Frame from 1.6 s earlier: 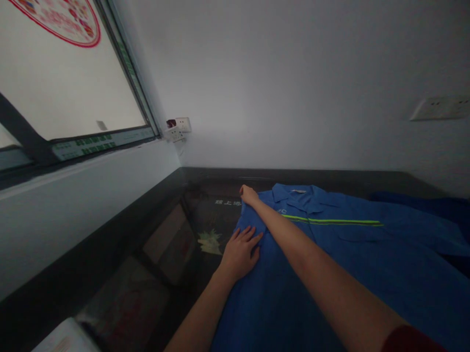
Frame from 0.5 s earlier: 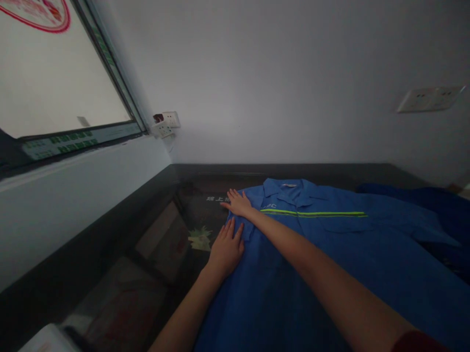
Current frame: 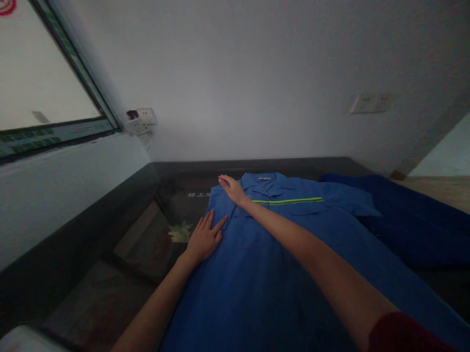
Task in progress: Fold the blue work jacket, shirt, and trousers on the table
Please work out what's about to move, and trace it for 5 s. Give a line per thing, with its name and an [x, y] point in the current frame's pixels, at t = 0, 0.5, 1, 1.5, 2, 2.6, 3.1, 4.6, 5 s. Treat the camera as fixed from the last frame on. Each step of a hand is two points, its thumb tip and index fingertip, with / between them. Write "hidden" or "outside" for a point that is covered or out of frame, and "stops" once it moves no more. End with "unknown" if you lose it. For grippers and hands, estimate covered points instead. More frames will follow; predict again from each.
light blue work shirt with neon stripe: [275, 254] [275, 254] [275, 254] [275, 254] [273, 243] [265, 230] [275, 237] [275, 242] [276, 241]
left hand: [220, 231]/[227, 217] [223, 220]/[223, 206] [235, 202]/[233, 194] [236, 194]/[231, 185] [338, 177]/[338, 177] [376, 193]/[360, 191] [339, 178]/[334, 174] [296, 189]/[297, 187] [317, 187]/[309, 184]
right hand: [220, 181]/[217, 177] [342, 244]/[327, 233] [344, 287]/[322, 257] [360, 268]/[342, 255] [381, 206]/[385, 207] [366, 213]/[367, 212] [371, 198]/[365, 192] [338, 223]/[326, 216] [341, 222]/[332, 219]

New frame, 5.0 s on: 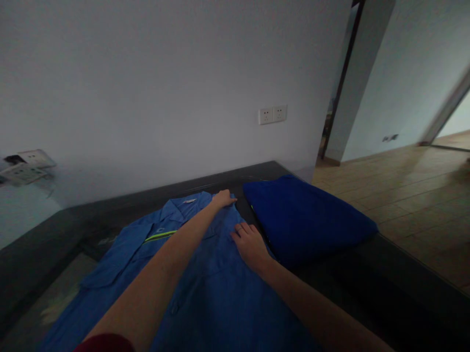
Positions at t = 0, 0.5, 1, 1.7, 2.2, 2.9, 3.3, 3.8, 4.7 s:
light blue work shirt with neon stripe: [189, 274] [190, 269] [188, 271] [188, 268] [182, 282] [180, 280] [176, 280] [176, 280] [185, 263]
left hand: [235, 200]/[230, 198] [236, 193]/[234, 191] [234, 197]/[232, 191] [241, 189]/[239, 189] [237, 211]/[244, 211] [239, 202]/[243, 199] [221, 207]/[221, 201] [221, 204]/[222, 198] [237, 191]/[236, 193]
right hand: [236, 238]/[232, 236] [238, 236]/[236, 235] [238, 235]/[236, 236] [236, 231]/[235, 221] [260, 224]/[259, 224] [255, 239]/[250, 239] [243, 244]/[242, 233] [241, 246]/[240, 236] [251, 216]/[248, 221]

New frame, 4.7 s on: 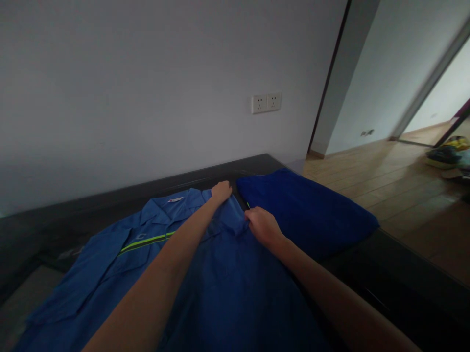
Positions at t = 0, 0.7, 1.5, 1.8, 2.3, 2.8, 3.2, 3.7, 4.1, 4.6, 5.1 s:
light blue work shirt with neon stripe: [173, 276] [168, 283] [165, 292] [165, 294] [169, 293] outside outside outside outside outside outside
left hand: [230, 187]/[229, 189] [239, 203]/[243, 199] [240, 208]/[242, 198] [238, 205]/[242, 198] [237, 205]/[242, 202] [132, 274]/[147, 251] unknown
right hand: [250, 216]/[246, 222] [255, 252]/[247, 242] [250, 225]/[252, 227] [247, 230]/[242, 229] [245, 262]/[237, 252] [312, 316]/[298, 304] outside outside unknown

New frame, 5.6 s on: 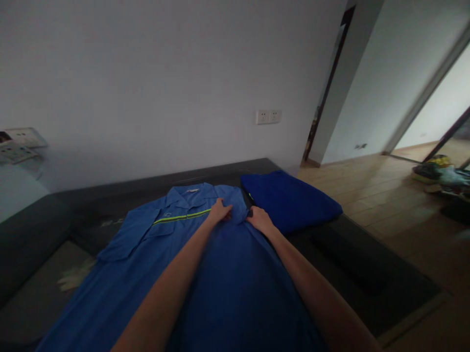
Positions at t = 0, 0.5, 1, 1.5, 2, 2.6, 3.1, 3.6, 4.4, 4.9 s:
light blue work shirt with neon stripe: [184, 266] [184, 264] [184, 266] [180, 264] [180, 260] [179, 260] [181, 259] [180, 260] [180, 259] [185, 255]
left hand: [231, 208]/[225, 201] [234, 209]/[237, 203] [249, 223]/[249, 209] [247, 224]/[251, 206] [241, 211]/[246, 207] [239, 211]/[245, 203] [233, 206]/[240, 204] [239, 215]/[245, 209] [244, 220]/[242, 216] [252, 229]/[251, 213]
right hand: [246, 218]/[249, 215] [255, 208]/[249, 205] [258, 212]/[253, 210] [254, 241]/[251, 229] [250, 209]/[249, 203] [254, 206]/[250, 207] [255, 207]/[251, 209] [253, 208]/[251, 206] [254, 207]/[250, 207] [240, 196]/[242, 196]

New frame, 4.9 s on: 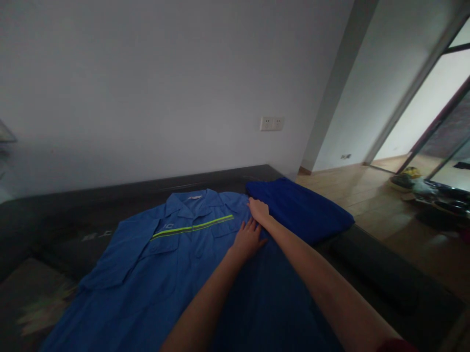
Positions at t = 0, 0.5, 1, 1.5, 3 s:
left hand: [266, 241]/[263, 223] [252, 223]/[251, 215] [252, 229]/[244, 213] [251, 228]/[241, 212] [51, 288]/[63, 278]
right hand: [248, 204]/[249, 204] [256, 190]/[252, 185] [239, 209]/[240, 200] [269, 201]/[260, 198] unknown

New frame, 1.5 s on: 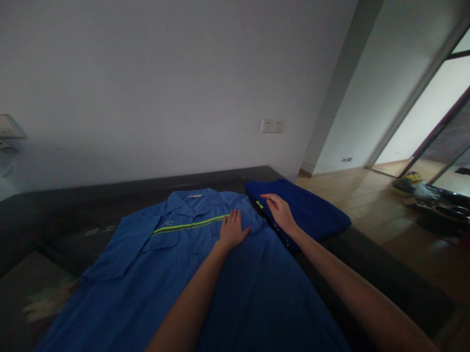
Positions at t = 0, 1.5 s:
left hand: [249, 227]/[240, 212] [56, 278]/[68, 269]

